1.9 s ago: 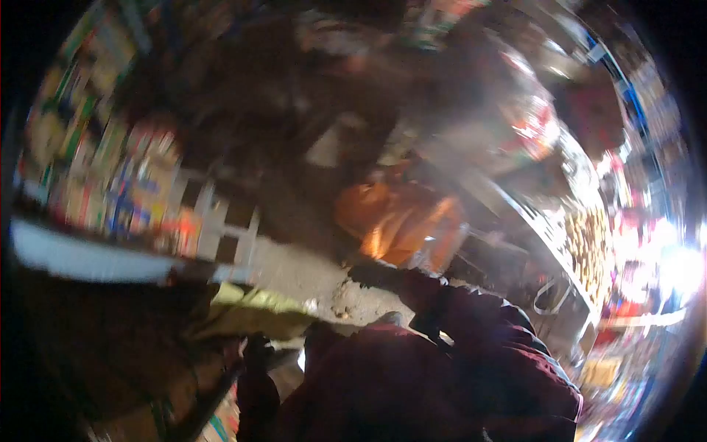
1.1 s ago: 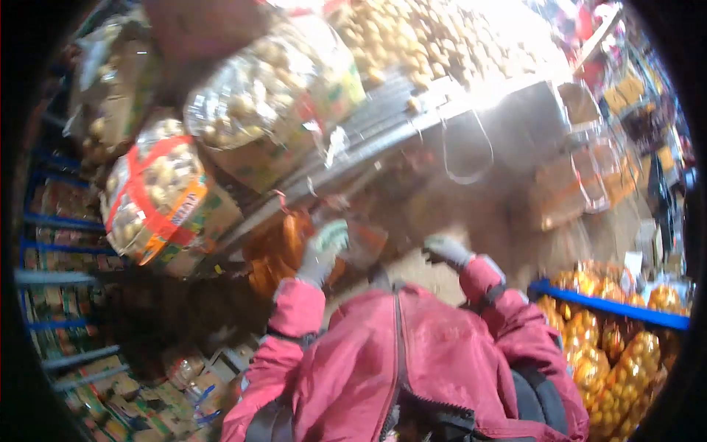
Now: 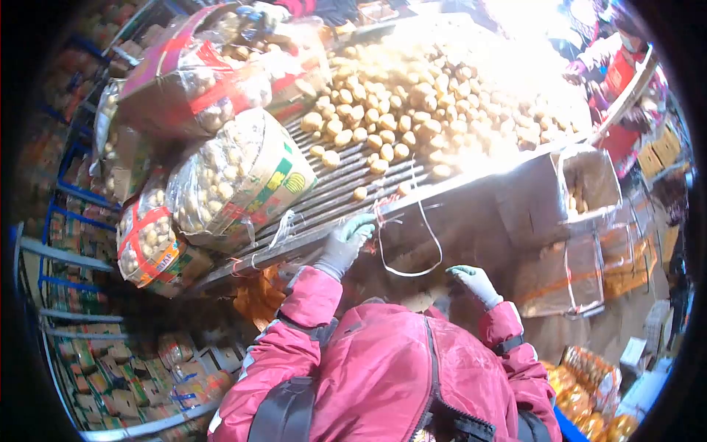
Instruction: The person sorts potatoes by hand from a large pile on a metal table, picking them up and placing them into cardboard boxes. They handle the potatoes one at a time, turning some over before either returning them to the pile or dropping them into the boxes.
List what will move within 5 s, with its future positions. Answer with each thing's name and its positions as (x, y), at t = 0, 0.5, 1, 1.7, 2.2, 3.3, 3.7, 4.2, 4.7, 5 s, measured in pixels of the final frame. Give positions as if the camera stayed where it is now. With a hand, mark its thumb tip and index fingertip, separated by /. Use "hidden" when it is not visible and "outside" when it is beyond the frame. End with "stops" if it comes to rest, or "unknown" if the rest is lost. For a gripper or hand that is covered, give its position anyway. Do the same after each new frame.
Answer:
pink cardboard box: (190, 75) (190, 75) (198, 72) (205, 100) (205, 100) (205, 100) (205, 100) (225, 49) (268, 46) (308, 53)
small knife on a white string: (413, 172) (413, 172) (413, 172) (413, 172) (417, 166) (354, 120) (274, 100) (294, 128) (343, 143) (371, 153)
left hand: (363, 233)/(370, 220) (252, 110)/(237, 100) (264, 65)/(255, 51) (322, 68)/(312, 57) (419, 184)/(424, 185) (341, 113)/(345, 110) (233, 132)/(236, 127) (198, 102)/(177, 111) (283, 73)/(235, 84) (349, 85)/(309, 70)
right hand: (453, 274)/(445, 272) (457, 208)/(450, 207) (411, 144)/(405, 150) (453, 182)/(448, 187) (436, 174)/(427, 185) (354, 110)/(350, 121) (276, 95)/(270, 94) (296, 122)/(300, 124) (362, 149)/(361, 148) (375, 147)/(378, 152)

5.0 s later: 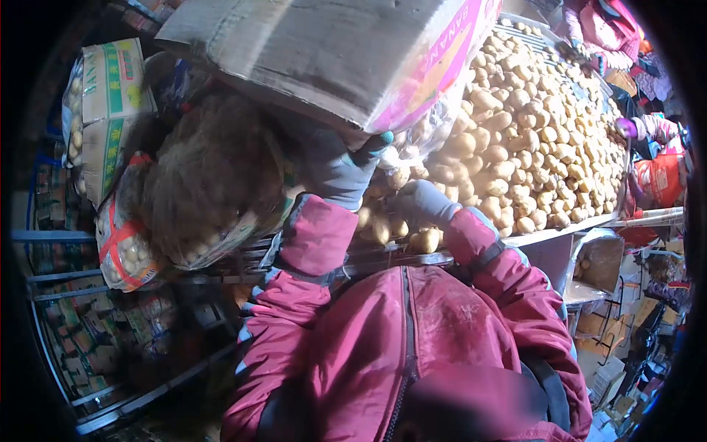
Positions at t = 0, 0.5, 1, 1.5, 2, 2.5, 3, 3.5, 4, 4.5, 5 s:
pink cardboard box: (337, 57) (479, 6) (523, 40) outside stops
small knife on a white string: (389, 197) (449, 180) (497, 194) (467, 227) (437, 258) (419, 302) hidden hidden hidden hidden hidden
pale oblong potato: hidden hidden hidden hidden (330, 251) (330, 251) (330, 251) (360, 243) (368, 246) (359, 244) (446, 211)
tan oval potato: hidden hidden hidden hidden hidden hidden hidden hidden (482, 243) (496, 241) (566, 258)
left hand: (392, 144)/(335, 99) (482, 85)/(418, 36) (505, 80)/(462, 50) (378, 147)/(375, 127) (329, 301)/(332, 300) (287, 267)/(277, 257) (323, 243)/(305, 223) (371, 252)/(357, 238) (375, 256)/(371, 242) (372, 255)/(363, 242) (480, 198)/(480, 195)
right hand: (397, 202)/(399, 206) (469, 179)/(465, 183) (515, 187)/(509, 193) (494, 197)/(488, 197) (445, 262)/(440, 261) (415, 289)/(416, 293) (415, 287)/(415, 284) (421, 281)/(418, 276) (472, 245)/(487, 229) (510, 222)/(491, 222) (575, 244)/(563, 243)

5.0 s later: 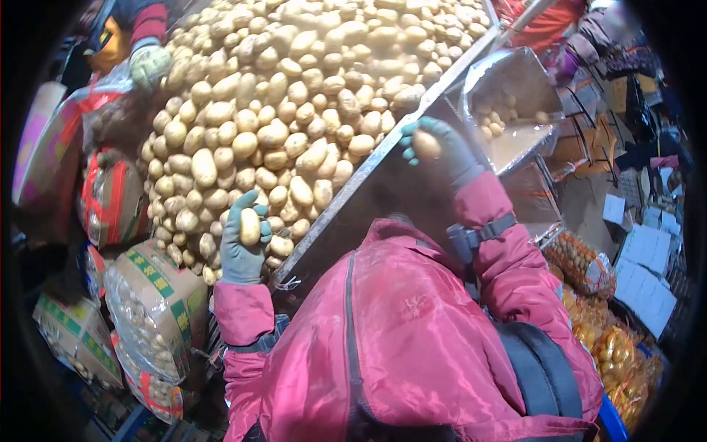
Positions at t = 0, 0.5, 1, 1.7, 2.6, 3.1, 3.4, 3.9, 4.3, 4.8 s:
pale oblong potato: (250, 227) (299, 214) (295, 231) (343, 196) hidden hidden hidden hidden hidden hidden
tan oval potato: (426, 145) (459, 206) (464, 217) (471, 211) (547, 146) hidden hidden hidden hidden hidden
yellow potato: hidden hidden hidden hidden hidden hidden hidden (445, 29) (449, 60) hidden
left hand: (234, 212)/(251, 195) (303, 198)/(319, 189) (299, 221)/(313, 210) (354, 182)/(369, 174) (492, 118)/(488, 115) (360, 45)/(346, 22) (361, 63)/(350, 31) (339, 23)/(337, 1) (325, 26)/(324, 5) (356, 34)/(351, 10)
right hand: (423, 121)/(407, 134) (463, 181)/(446, 184) (470, 194)/(452, 195) (484, 185)/(457, 188) (554, 137)/(544, 132) (539, 85)/(531, 78) (401, 1)/outside (445, 13)/(432, 16) (441, 37)/(433, 34) (379, 11)/(374, 7)

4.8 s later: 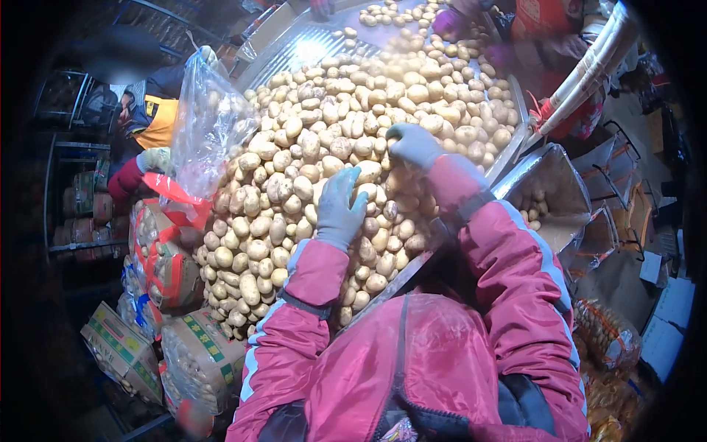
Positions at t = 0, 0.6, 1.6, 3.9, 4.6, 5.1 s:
pair of potatoes: (398, 147) (495, 201) hidden hidden hidden hidden
left hand: (364, 194)/(358, 167) (412, 194)/(411, 167) (386, 180)/(376, 149) (384, 172)/(374, 147) stops
right hand: (392, 147)/(389, 137) (495, 176)/(476, 175) (410, 98)/(416, 93) (403, 73)/(405, 74) (475, 115)/(485, 127) (422, 61)/(421, 59)

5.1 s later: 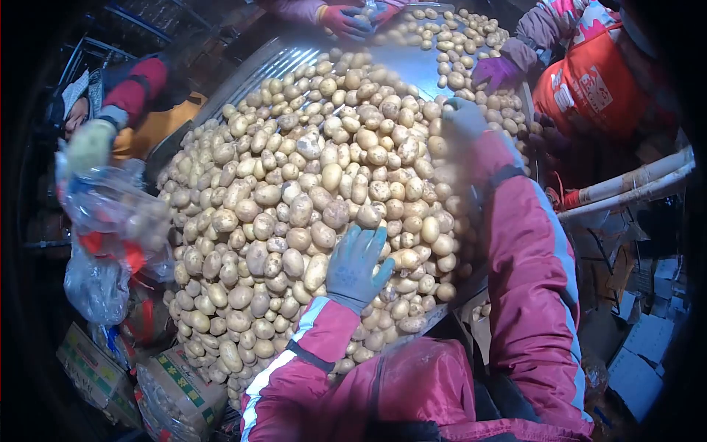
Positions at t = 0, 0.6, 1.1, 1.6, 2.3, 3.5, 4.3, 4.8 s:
yellow potato: (451, 113) (474, 175) hidden hidden hidden hidden hidden hidden
right hand: (444, 108)/(443, 103) (469, 145)/(461, 161) (446, 187)/(443, 182) (429, 124)/(427, 100) (426, 104)/(424, 89) (473, 176)/(453, 185) (411, 133)/(414, 122) (433, 114)/(438, 108)

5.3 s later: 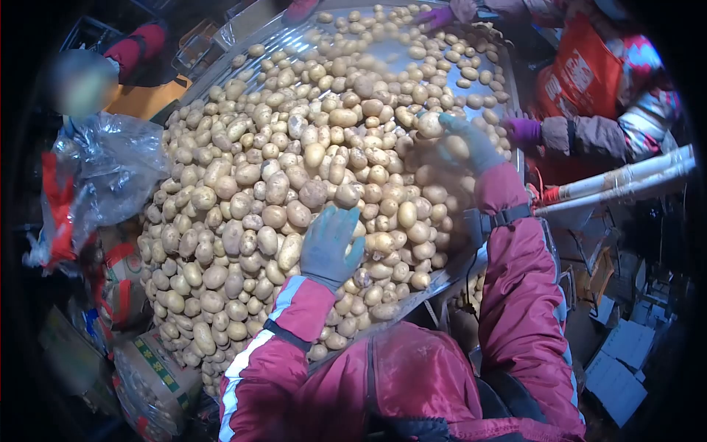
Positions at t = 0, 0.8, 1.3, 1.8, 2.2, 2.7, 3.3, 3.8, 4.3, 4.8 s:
round tan potato: hidden hidden hidden (421, 193) (453, 224) hidden hidden hidden hidden hidden
blemished potato: hidden (381, 243) (381, 243) (381, 243) (381, 243) (381, 243) (402, 237) (387, 232) (387, 232) hidden
pair of round potatoes: hidden hidden hidden hidden hidden hidden hidden (465, 180) (482, 182) (545, 304)
right hand: (447, 119)/(435, 118) (396, 219)/(390, 184) (435, 120)/(436, 94) (418, 212)/(416, 181) (449, 203)/(437, 203) (402, 224)/(407, 212) (406, 247)/(405, 229) (460, 183)/(464, 172) (479, 163)/(470, 166) (559, 288)/(539, 286)

